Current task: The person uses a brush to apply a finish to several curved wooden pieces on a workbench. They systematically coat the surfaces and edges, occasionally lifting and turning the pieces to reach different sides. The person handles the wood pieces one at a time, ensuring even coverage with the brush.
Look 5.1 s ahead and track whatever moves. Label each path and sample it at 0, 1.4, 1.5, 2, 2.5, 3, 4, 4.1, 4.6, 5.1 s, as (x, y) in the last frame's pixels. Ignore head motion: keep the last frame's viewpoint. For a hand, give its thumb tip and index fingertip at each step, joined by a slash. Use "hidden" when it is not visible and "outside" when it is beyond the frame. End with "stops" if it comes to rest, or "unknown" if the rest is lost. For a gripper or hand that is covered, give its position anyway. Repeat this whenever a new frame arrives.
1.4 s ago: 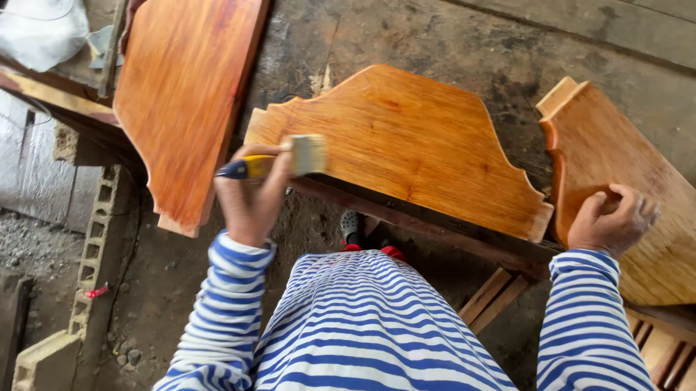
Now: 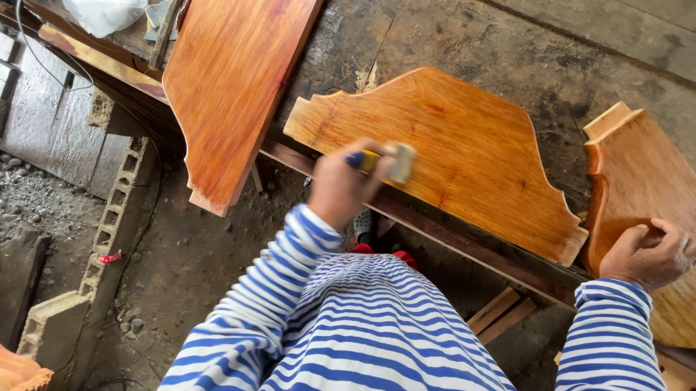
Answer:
paintbrush with yellow and blue handle: (381, 163) (293, 136) (345, 141) (390, 134) (431, 146) (351, 122) (341, 146) (309, 133) (461, 230) (406, 205)
left hand: (391, 161)/(386, 157) (306, 129)/(298, 131) (357, 127)/(352, 141) (400, 134)/(394, 129) (424, 158)/(438, 124) (362, 115)/(352, 116) (355, 142)/(351, 145) (319, 135)/(316, 134) (472, 237)/(473, 236) (401, 225)/(417, 204)
right hand: (646, 235)/(655, 223) (647, 237)/(655, 225) (646, 235)/(656, 224) (649, 237)/(654, 224) (650, 236)/(656, 225) (649, 235)/(656, 224) (651, 235)/(660, 228) (653, 235)/(661, 230) (653, 237)/(664, 233) (656, 239)/(667, 236)

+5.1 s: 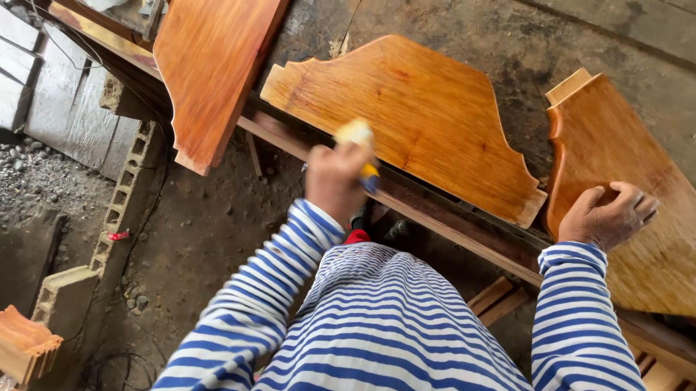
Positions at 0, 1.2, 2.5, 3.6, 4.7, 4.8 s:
paintbrush with yellow and blue handle: (361, 155) (525, 211) (349, 108) (375, 90) (497, 163) (474, 145)
left hand: (358, 175)/(371, 155) (535, 219)/(535, 207) (360, 107)/(360, 107) (382, 91)/(385, 82) (511, 174)/(506, 166) (480, 149)/(479, 143)

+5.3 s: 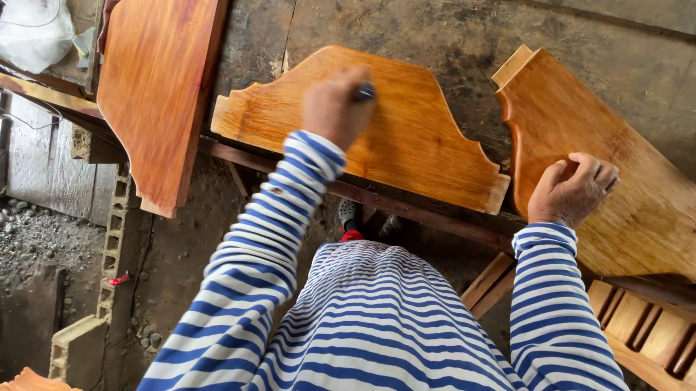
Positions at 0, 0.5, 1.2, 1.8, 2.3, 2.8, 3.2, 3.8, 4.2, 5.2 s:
paintbrush with yellow and blue handle: (363, 91) (452, 148) (456, 151) (380, 65) (289, 69) (339, 55) (247, 61) (413, 110) (297, 57) (272, 80)
left hand: (363, 92)/(366, 88) (464, 151)/(465, 144) (467, 156)/(468, 146) (390, 65)/(384, 64) (298, 59)/(292, 64) (351, 48)/(345, 50) (263, 51)/(256, 63) (430, 114)/(424, 106) (308, 50)/(302, 54) (282, 75)/(276, 72)

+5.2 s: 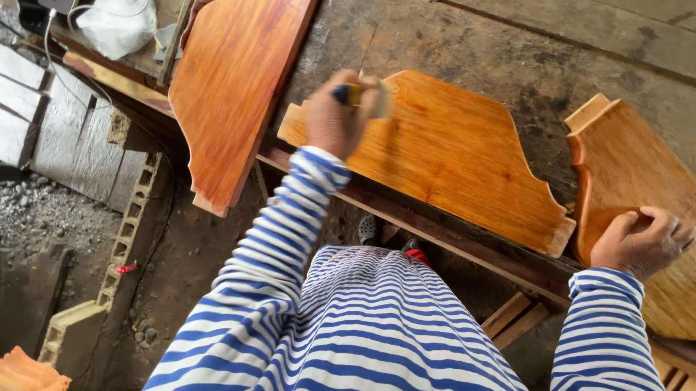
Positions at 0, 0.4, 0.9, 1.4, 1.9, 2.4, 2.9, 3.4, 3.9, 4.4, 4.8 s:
paintbrush with yellow and blue handle: (362, 97) (392, 124) (330, 103) (432, 163) (302, 142) (415, 187) (392, 168) (557, 253) (363, 173) (516, 218) (302, 126)
left hand: (374, 93)/(369, 90) (401, 121)/(396, 121) (335, 102)/(326, 100) (445, 164)/(441, 156) (304, 143)/(305, 139) (427, 189)/(430, 180) (390, 177)/(399, 163) (574, 262)/(569, 252) (373, 166)/(367, 171) (538, 229)/(535, 222) (314, 115)/(304, 123)

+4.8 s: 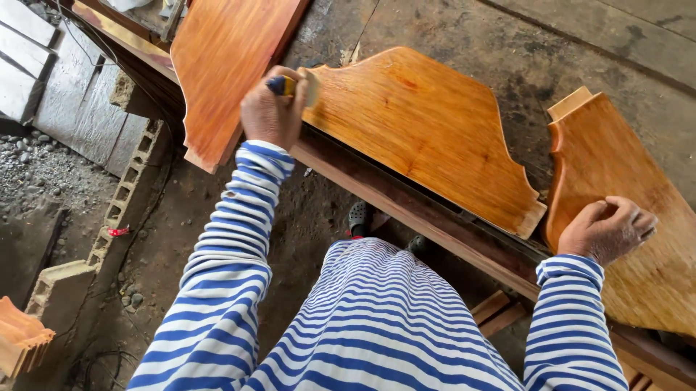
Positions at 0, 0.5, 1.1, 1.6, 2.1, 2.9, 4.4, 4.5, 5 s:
paintbrush with yellow and blue handle: (294, 87) (406, 149) (331, 92) (378, 86) (489, 140) (465, 126) (421, 71) (415, 77) (287, 86)
left hand: (306, 77)/(296, 84) (417, 151)/(420, 144) (336, 88)/(335, 85) (393, 82)/(391, 84) (486, 155)/(501, 135) (480, 118)/(471, 120) (432, 59)/(428, 67) (423, 66)/(418, 70) (292, 76)/(286, 81)

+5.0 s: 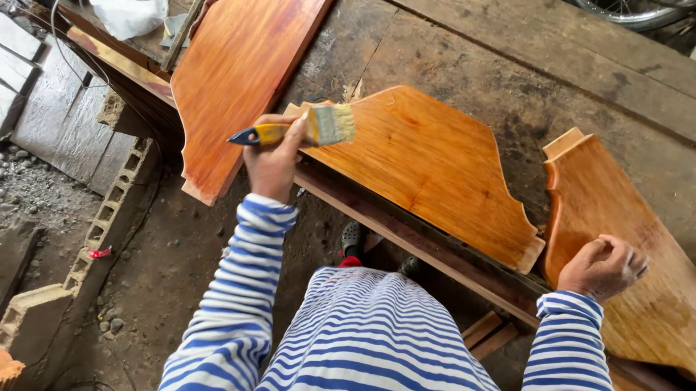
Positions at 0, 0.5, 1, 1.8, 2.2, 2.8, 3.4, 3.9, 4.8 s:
paintbrush with yellow and blue handle: (296, 129) (267, 155) (280, 196) (312, 223) (484, 262) (420, 226) (149, 159) (105, 157) (130, 166)
left hand: (302, 120)/(295, 124) (260, 146)/(255, 149) (272, 187)/(268, 191) (306, 221)/(307, 216) (496, 260)/(489, 258) (420, 220)/(420, 216) (137, 155)/(143, 152) (94, 156)/(101, 153) (116, 166)/(123, 161)
right hand: (607, 245)/(605, 238) (542, 276)/(541, 273) (546, 257)/(532, 255) (533, 273)/(529, 261) (578, 344)/(569, 331) (519, 332)/(512, 320) (279, 220)/(289, 207) (195, 191)/(219, 186) (238, 196)/(254, 193)

